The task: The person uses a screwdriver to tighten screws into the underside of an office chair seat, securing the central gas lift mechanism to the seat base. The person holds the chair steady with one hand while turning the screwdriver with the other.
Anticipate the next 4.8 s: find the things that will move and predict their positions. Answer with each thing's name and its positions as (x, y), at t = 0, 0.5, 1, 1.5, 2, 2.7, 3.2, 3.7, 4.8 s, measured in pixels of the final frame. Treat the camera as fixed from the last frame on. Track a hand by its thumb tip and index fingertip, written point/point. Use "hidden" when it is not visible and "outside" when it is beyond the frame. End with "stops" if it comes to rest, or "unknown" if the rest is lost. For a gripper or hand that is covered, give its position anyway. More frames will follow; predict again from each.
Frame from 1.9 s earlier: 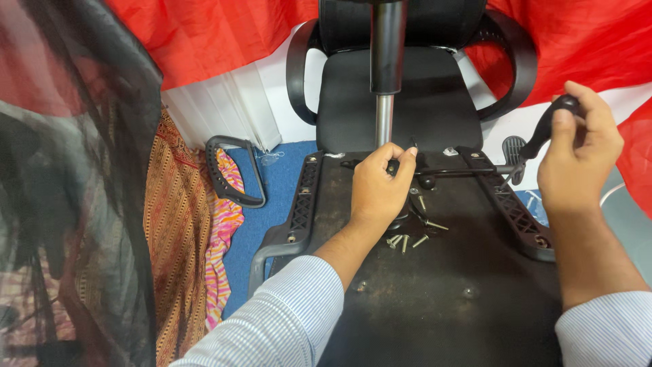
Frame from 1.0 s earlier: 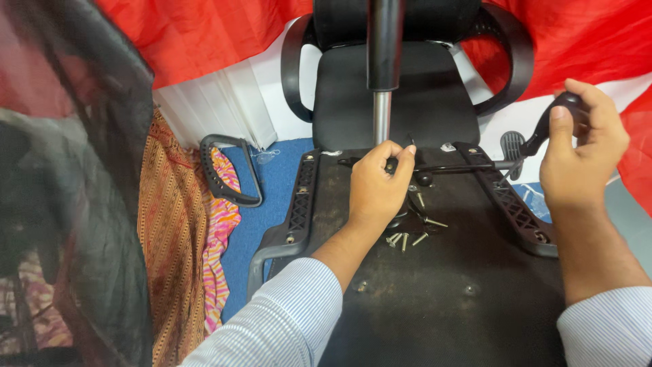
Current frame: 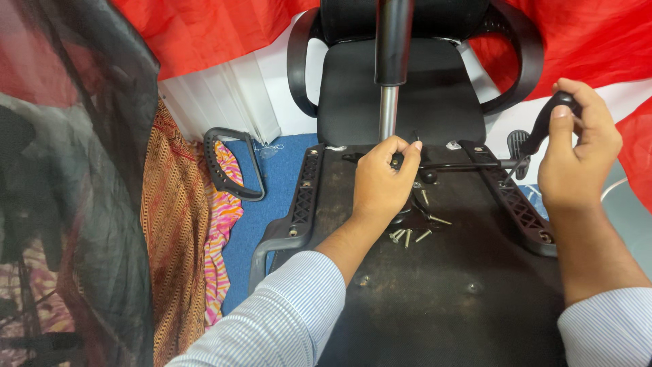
black-handled screwdriver: (533, 141) (532, 142) (534, 144) (532, 146) (532, 146) (540, 141) (543, 142) (544, 141) (560, 173)
right hand: (555, 110)/(561, 87) (552, 110)/(562, 88) (549, 116)/(566, 93) (543, 113)/(561, 91) (546, 114)/(565, 92) (575, 105)/(581, 79) (580, 107)/(585, 82) (572, 110)/(596, 76) (549, 121)/(581, 111)

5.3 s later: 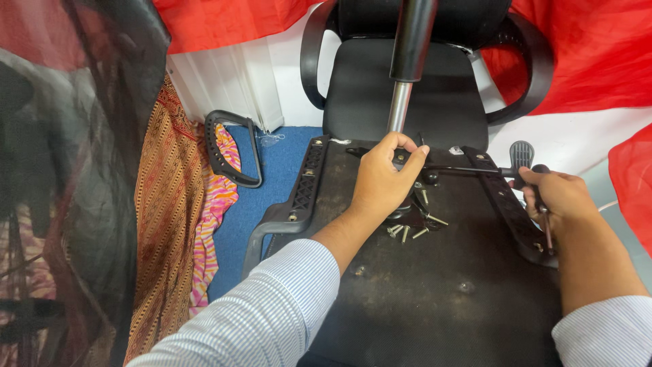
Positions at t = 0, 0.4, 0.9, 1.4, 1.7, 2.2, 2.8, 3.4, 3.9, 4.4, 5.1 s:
black-handled screwdriver: (542, 207) (541, 208) (532, 204) (531, 186) (484, 191) (450, 203) (460, 206) (473, 199) (441, 186) (482, 194) (471, 200)
left hand: (427, 151)/(413, 155) (425, 151)/(413, 156) (420, 157)/(401, 156) (419, 154)/(398, 150) (411, 162)/(395, 149) (398, 162)/(383, 146) (415, 174)/(388, 160) (393, 158)/(392, 159) (387, 158)/(392, 159) (401, 170)/(395, 154) (415, 170)/(400, 149)
right hand: (522, 171)/(525, 178) (522, 170)/(520, 184) (504, 172)/(514, 177) (514, 146)/(540, 133) (453, 160)/(459, 141) (413, 193)/(414, 172) (424, 184)/(418, 171) (436, 187)/(443, 163) (422, 194)/(425, 165) (444, 189)/(447, 164) (436, 204)/(431, 181)

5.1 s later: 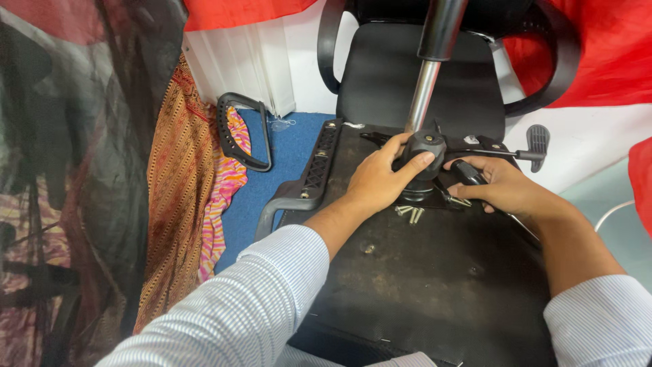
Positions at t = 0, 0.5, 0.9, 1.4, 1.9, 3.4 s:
black-handled screwdriver: (484, 191) (480, 183) (474, 177) stops
left hand: (429, 157)/(414, 136) (426, 151)/(414, 131) (425, 147)/(414, 130) (419, 152)/(408, 133) (424, 178)/(395, 139) (452, 213)/(443, 200)

